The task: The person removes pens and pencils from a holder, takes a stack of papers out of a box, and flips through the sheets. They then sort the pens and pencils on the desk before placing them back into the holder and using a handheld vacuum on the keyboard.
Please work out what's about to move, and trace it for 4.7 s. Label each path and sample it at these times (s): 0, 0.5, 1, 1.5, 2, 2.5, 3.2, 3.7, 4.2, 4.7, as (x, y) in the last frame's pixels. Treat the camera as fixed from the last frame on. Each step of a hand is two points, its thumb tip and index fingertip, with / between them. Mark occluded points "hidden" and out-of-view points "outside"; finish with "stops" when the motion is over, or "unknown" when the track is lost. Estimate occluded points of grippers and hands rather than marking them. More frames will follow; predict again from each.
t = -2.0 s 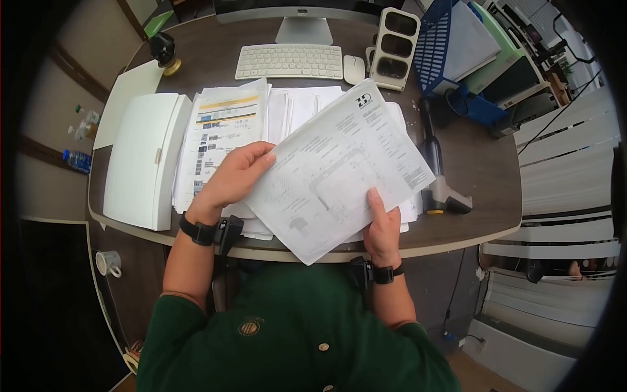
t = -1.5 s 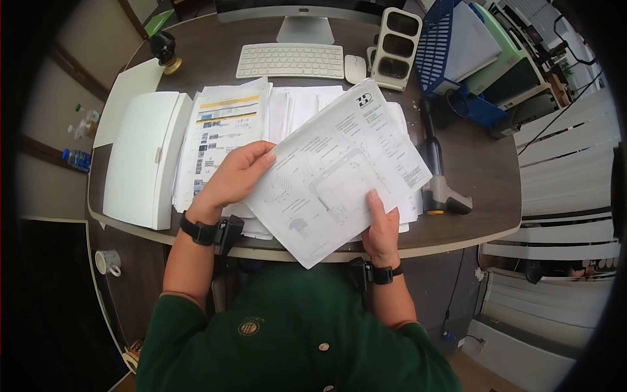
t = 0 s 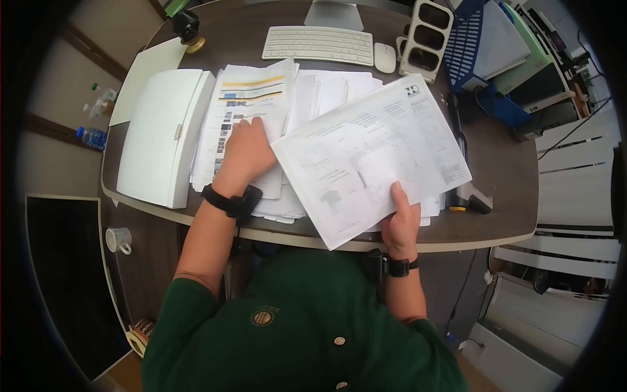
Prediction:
stack of white papers: (370, 159) (373, 162) (377, 166) (407, 164) (415, 168) (404, 170) (375, 121) (416, 99) (422, 116) (420, 127)
printed sheets with yellow header: (245, 120) (232, 123) (313, 124) (351, 153) (367, 165) (381, 178) (371, 121) (418, 105) (424, 120) (423, 129)
left hand: (284, 140)/(257, 132) (232, 125)/(232, 130) (311, 166)/(303, 165) (369, 201)/(366, 196) (386, 225)/(397, 210) (339, 137)/(339, 115) (340, 113)/(349, 90) (345, 119)/(351, 109) (354, 143)/(360, 130) (363, 160)/(369, 146)

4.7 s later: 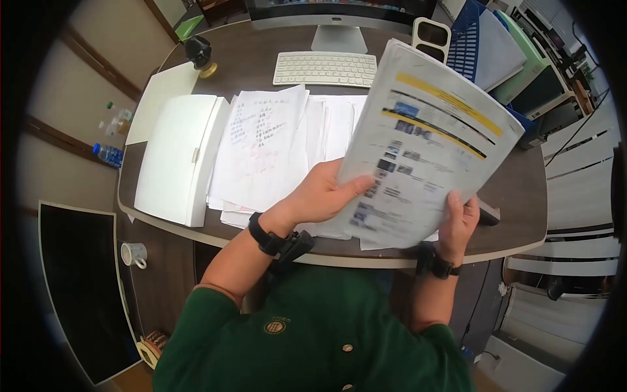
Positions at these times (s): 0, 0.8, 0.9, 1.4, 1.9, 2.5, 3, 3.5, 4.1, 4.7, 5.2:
stack of white papers: (423, 147) (427, 177) (426, 179) (425, 184) (429, 183) (405, 160) (403, 192) (397, 188) (382, 180) (392, 191) (380, 179)
printed sheets with yellow header: (423, 149) (427, 177) (426, 179) (425, 184) (429, 183) (403, 160) hidden hidden hidden hidden hidden
sheets with handwritten notes: (260, 149) (255, 144) (261, 140) (260, 141) (252, 141) (359, 139) (379, 159) (399, 173) (395, 187) (405, 197) (393, 186)
left hand: (370, 181)/(376, 168) (278, 137)/(271, 129) (264, 134)/(261, 116) (264, 141)/(267, 120) (257, 141)/(261, 131) (350, 175)/(367, 131) (395, 191)/(398, 153) (397, 193)/(400, 178) (354, 155)/(331, 130) (352, 156)/(361, 152) (342, 157)/(350, 147)
right hand: (456, 194)/(456, 179) (461, 196)/(457, 185) (462, 196)/(458, 184) (460, 198)/(456, 186) (461, 202)/(459, 187) (419, 185)/(429, 156) (404, 178)/(409, 160) (414, 182)/(411, 168) (430, 189)/(421, 173) (448, 189)/(433, 171) (467, 182)/(438, 163)

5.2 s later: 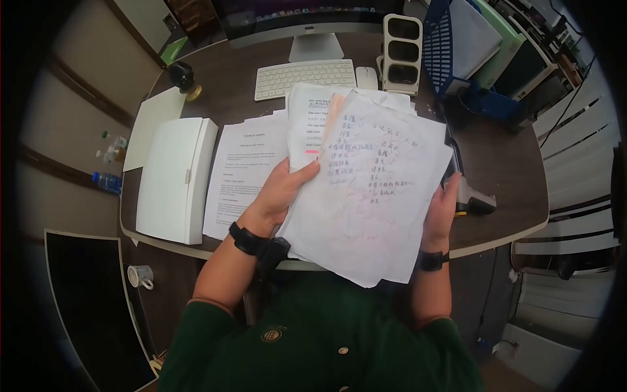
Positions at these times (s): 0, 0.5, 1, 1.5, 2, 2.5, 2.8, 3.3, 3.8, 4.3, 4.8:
stack of white papers: (361, 181) (358, 182) (368, 190) (359, 194) (358, 190) (358, 177) (371, 141) (373, 129) (385, 124) stops
sheets with handwritten notes: (370, 186) (368, 186) (380, 197) (362, 194) (360, 192) (360, 179) (373, 147) (373, 136) (384, 131) stops
left hand: (318, 164)/(328, 154) (315, 166)/(325, 161) (324, 181)/(327, 169) (315, 170)/(325, 171) (312, 165)/(327, 172) (322, 176)/(328, 158) (325, 160)/(336, 134) (307, 134)/(314, 112) (326, 129)/(326, 101) (324, 119)/(327, 104) (323, 120)/(330, 102)
right hand: (452, 173)/(420, 157) (420, 177)/(413, 169) (422, 180)/(426, 165) (406, 170)/(402, 177) (404, 168)/(404, 179) (412, 173)/(415, 158) (430, 167)/(423, 144) (420, 162)/(427, 138) (438, 149)/(454, 120) (441, 133)/(473, 108) (453, 117)/(474, 84)

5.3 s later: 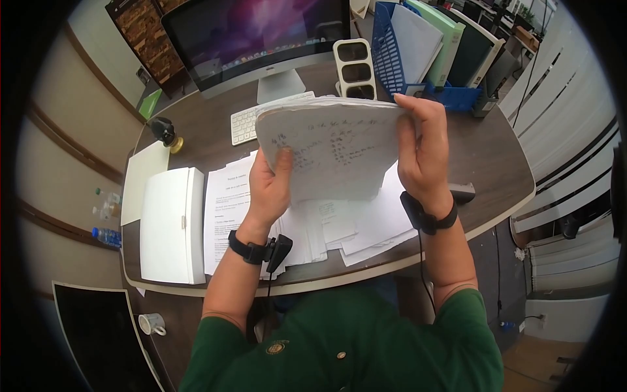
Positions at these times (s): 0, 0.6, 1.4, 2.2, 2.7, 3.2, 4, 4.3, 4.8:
stack of white papers: (333, 145) (333, 151) (340, 145) (330, 181) (331, 182) (338, 202) (372, 198) (372, 202) (370, 203)
sheets with handwritten notes: (333, 150) (333, 156) (340, 148) (330, 181) (331, 182) (338, 202) (372, 198) (372, 202) (370, 203)
left hand: (285, 151)/(292, 136) (267, 147)/(289, 119) (280, 116)/(294, 117) (253, 137)/(284, 138) (283, 185)/(299, 181) (296, 199)/(308, 200) (267, 205)/(248, 195) (244, 202)/(242, 204) (234, 199)/(230, 189)
right hand: (406, 120)/(399, 96) (405, 120)/(397, 99) (412, 109)/(409, 82) (379, 179)/(371, 168) (374, 184)/(369, 171) (380, 210)/(377, 188) (407, 209)/(407, 187) (404, 209)/(404, 187) (402, 212)/(402, 189)

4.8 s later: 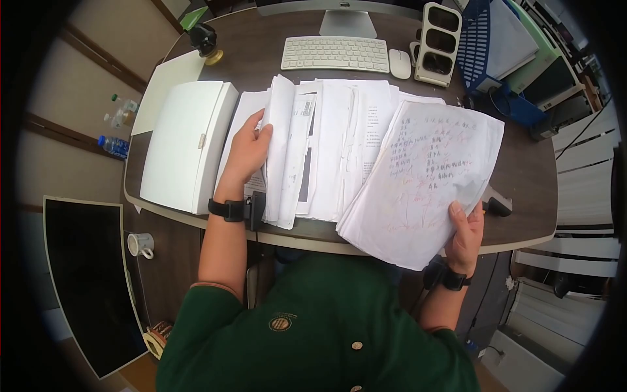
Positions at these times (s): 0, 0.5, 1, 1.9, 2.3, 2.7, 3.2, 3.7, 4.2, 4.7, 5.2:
stack of white papers: (425, 181) (423, 183) (426, 183) (424, 165) (428, 168) (416, 181) (424, 169) (421, 147) (427, 127) (443, 143) (447, 137)
sheets with handwritten notes: (425, 181) (423, 183) (426, 183) (420, 164) (426, 162) hidden hidden hidden hidden hidden hidden
sheets with typed text: (272, 149) (263, 142) (238, 133) (381, 160) (416, 171) (448, 181) (446, 174) (428, 152) (445, 131) (463, 149) (487, 136)
left hand: (270, 127)/(267, 115) (262, 133)/(264, 117) (230, 121)/(237, 99) (351, 129)/(342, 101) (379, 137)/(382, 128) (421, 185)/(432, 171) (373, 146)/(357, 120) (378, 163)/(382, 141) (374, 152)/(378, 132) (382, 158)/(388, 129) (385, 144)/(374, 79)
right hand: (456, 204)/(461, 180) (452, 207)/(459, 183) (457, 208)/(462, 184) (430, 184)/(444, 149) (424, 189)/(418, 171) (429, 193)/(426, 175) (460, 204)/(453, 193) (459, 196)/(471, 166) (463, 168)/(485, 143) (467, 177)/(489, 155) (471, 173)/(489, 151)

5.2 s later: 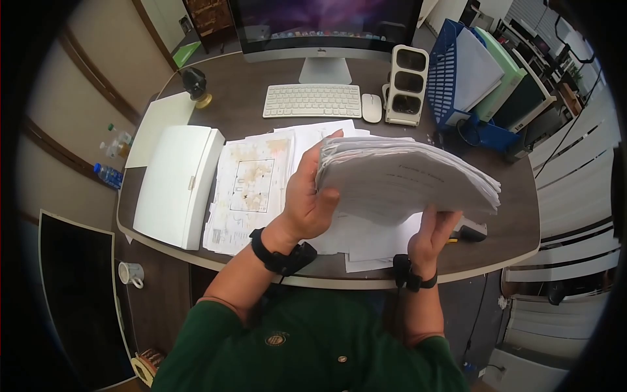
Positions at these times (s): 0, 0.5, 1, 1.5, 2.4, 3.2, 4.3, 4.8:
stack of white papers: (402, 178) (406, 177) (407, 180) (406, 182) (449, 193) (433, 197) (397, 187) (398, 197)
sheets with typed text: (402, 184) (406, 183) (407, 186) (406, 188) (449, 193) (433, 197) (397, 181) hidden
stained sheets with floor plan: (250, 190) (250, 190) (250, 190) (250, 190) (250, 190) (243, 193) (340, 195) (368, 215)
left hand: (340, 192)/(333, 136) (338, 188)/(342, 151) (374, 178)/(376, 139) (365, 163)/(357, 139) (310, 151)/(284, 118) (265, 182)/(258, 190) (381, 213)/(367, 218) (382, 218)/(376, 217)
right hand: (432, 207)/(447, 185) (442, 206)/(457, 183) (437, 206)/(459, 181) (434, 206)/(461, 179) (459, 231)/(465, 218) (445, 234)/(450, 222) (382, 222)/(381, 212) (380, 227)/(378, 214)

